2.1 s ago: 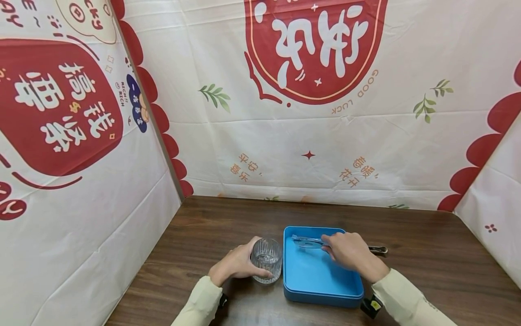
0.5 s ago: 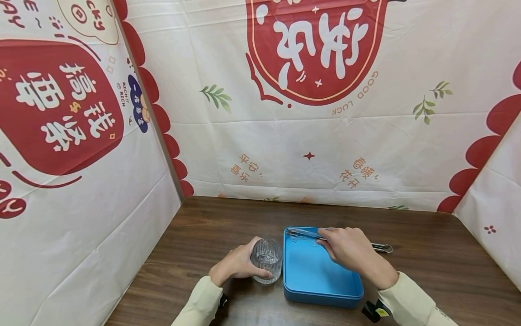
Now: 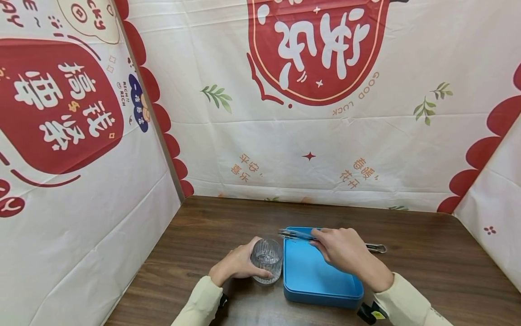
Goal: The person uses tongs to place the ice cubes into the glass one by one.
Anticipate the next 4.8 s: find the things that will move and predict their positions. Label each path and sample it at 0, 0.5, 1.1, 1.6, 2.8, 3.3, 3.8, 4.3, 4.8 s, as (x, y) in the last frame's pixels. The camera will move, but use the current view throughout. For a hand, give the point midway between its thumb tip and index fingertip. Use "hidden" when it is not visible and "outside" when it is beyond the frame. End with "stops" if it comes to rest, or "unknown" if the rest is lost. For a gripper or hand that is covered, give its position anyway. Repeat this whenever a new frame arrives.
metal tongs: (332, 241) (324, 243) (318, 246) (317, 247) (333, 246) (340, 243) (338, 243) (334, 244) (332, 245)
clear ice cube: (283, 234) (275, 237) (270, 242) (268, 243) hidden hidden hidden hidden hidden
right hand: (321, 245) (315, 248) (308, 251) (307, 250) (321, 244) (329, 243) (329, 244) (325, 245) (324, 249)

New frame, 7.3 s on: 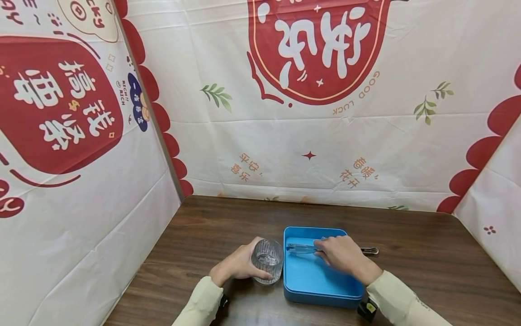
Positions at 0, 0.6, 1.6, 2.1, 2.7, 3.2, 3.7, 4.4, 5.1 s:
metal tongs: (332, 249) (338, 246) (341, 243) (341, 243) (338, 244) (331, 246) (328, 246) (321, 247) (318, 248)
clear ice cube: (291, 247) (294, 242) (295, 238) (294, 237) (291, 238) (283, 241) (278, 242) (272, 245) (270, 246)
right hand: (323, 252) (330, 251) (332, 248) (332, 248) (329, 249) (323, 250) (319, 252) (313, 254) (311, 255)

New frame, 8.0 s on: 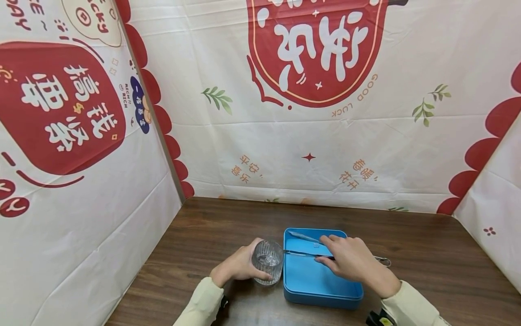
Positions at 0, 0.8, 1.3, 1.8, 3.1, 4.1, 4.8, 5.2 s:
metal tongs: (338, 253) (343, 251) (350, 251) (354, 252) (354, 252) (351, 252) stops
right hand: (326, 252) (332, 251) (337, 250) (342, 251) (344, 252) (340, 254) stops

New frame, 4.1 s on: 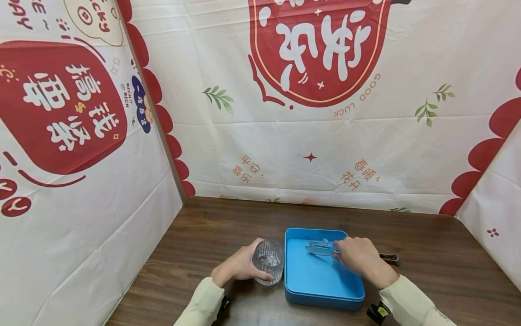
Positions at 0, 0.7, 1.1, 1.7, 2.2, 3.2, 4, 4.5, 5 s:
clear ice cube: (314, 247) (311, 247) (311, 247) (310, 247) (310, 247) (307, 246) (303, 240) (300, 237) (295, 236)
right hand: (342, 255) (339, 257) (339, 257) (339, 258) (339, 257) (338, 255) (336, 252) stops

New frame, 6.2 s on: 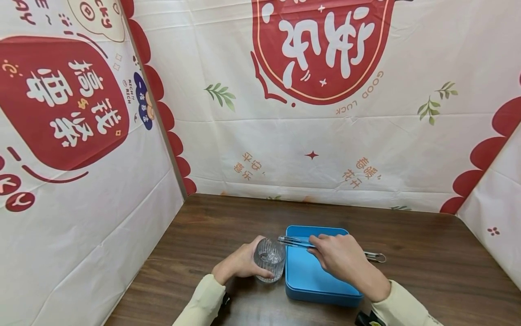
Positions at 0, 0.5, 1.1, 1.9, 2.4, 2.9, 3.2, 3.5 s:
clear ice cube: (282, 240) (277, 242) (275, 242) (274, 244) (271, 255) hidden hidden hidden

